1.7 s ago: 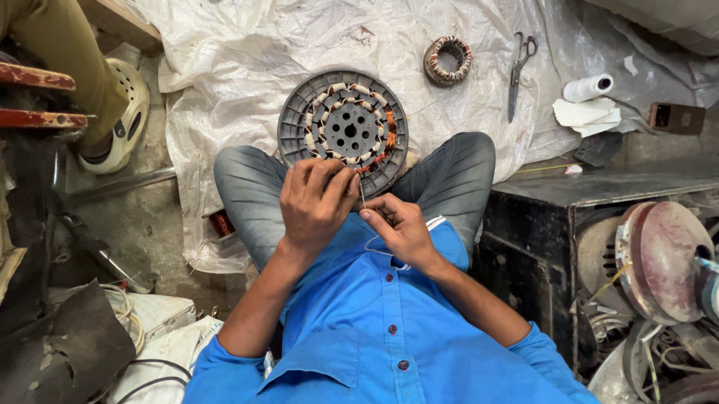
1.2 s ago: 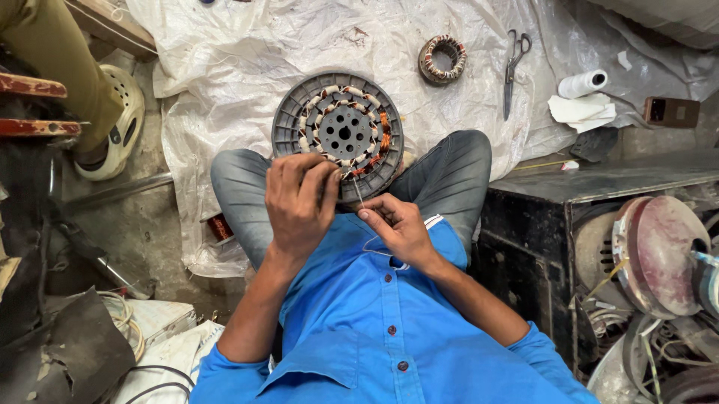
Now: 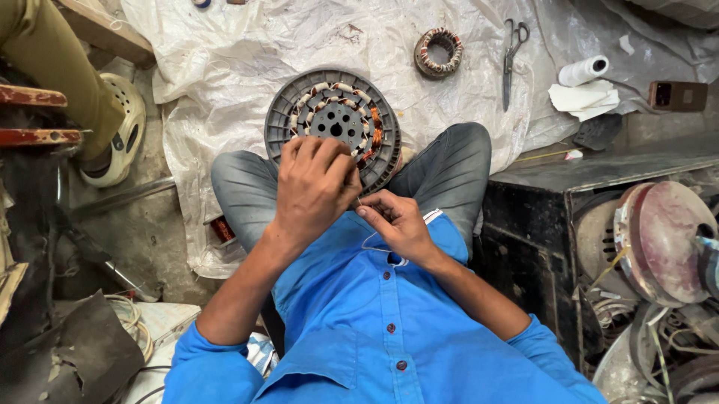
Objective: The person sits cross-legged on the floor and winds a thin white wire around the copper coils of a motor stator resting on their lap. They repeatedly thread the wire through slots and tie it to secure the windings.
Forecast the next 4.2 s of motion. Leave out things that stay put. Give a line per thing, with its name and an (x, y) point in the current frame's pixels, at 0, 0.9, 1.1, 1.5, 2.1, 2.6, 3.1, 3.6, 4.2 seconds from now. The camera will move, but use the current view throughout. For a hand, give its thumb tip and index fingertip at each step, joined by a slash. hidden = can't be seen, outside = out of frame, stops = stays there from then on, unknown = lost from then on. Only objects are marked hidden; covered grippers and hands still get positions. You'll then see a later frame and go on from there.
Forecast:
thin white binding thread: (370, 239) (363, 216) (363, 206) (365, 202) (357, 208) (356, 206) (360, 201) (357, 199) (368, 225)
left hand: (353, 169)/(348, 164) (352, 174)/(363, 160) (352, 185)/(364, 166) (351, 185)/(369, 167) (361, 183)/(363, 168) (352, 193)/(357, 181) (352, 192)/(336, 171) (353, 191)/(346, 179) (354, 219)/(359, 207)
right hand: (361, 212)/(360, 207) (360, 214)/(360, 209) (363, 214)/(363, 210) (369, 217)/(367, 214) (359, 220)/(357, 218) (363, 221)/(358, 217) (368, 225)/(360, 220) (362, 223)/(352, 213) (382, 220)/(374, 217)

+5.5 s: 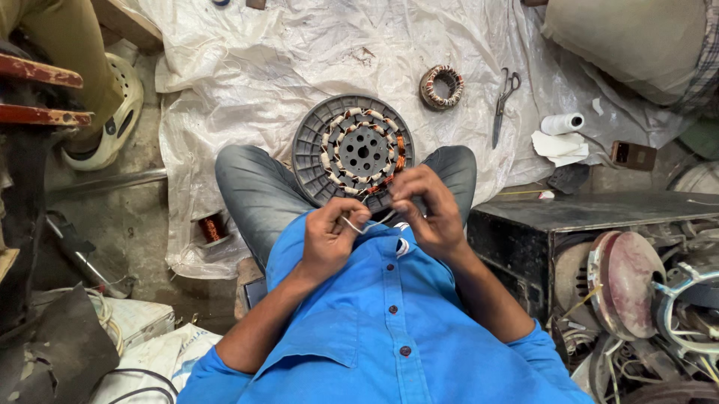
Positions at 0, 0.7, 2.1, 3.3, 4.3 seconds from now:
thin white binding thread: (366, 229) (369, 231) (380, 216) (353, 202) (368, 241)
left hand: (364, 214)/(361, 213) (369, 219)/(367, 215) (381, 234)/(377, 225) (331, 204)/(339, 205) (389, 302)/(391, 288)
right hand: (391, 203)/(395, 195) (389, 169)/(392, 168) (392, 184)/(379, 163) (364, 222)/(363, 215) (391, 215)/(383, 211)

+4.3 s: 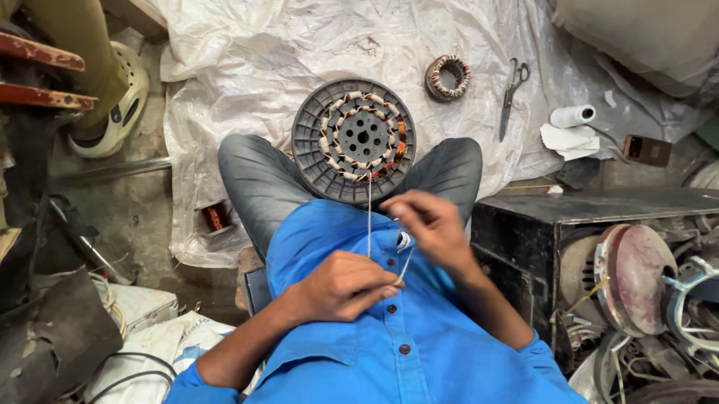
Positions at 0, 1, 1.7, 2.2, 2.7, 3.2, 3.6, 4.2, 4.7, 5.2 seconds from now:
left hand: (391, 296)/(393, 283) (361, 187)/(360, 177) (352, 195)/(358, 186) (350, 193)/(358, 179) (355, 193)/(359, 178) (361, 191)/(356, 183) (362, 187)/(359, 179) (342, 186)/(345, 173) (361, 188)/(363, 176) (360, 220)/(364, 214)
right hand: (394, 209)/(386, 205) (373, 217)/(367, 210) (369, 218)/(362, 213) (368, 222)/(360, 213) (366, 224)/(358, 214) (365, 225)/(357, 217) (364, 226)/(356, 217) (366, 224)/(357, 215) (369, 229)/(359, 218) (381, 227)/(372, 216)

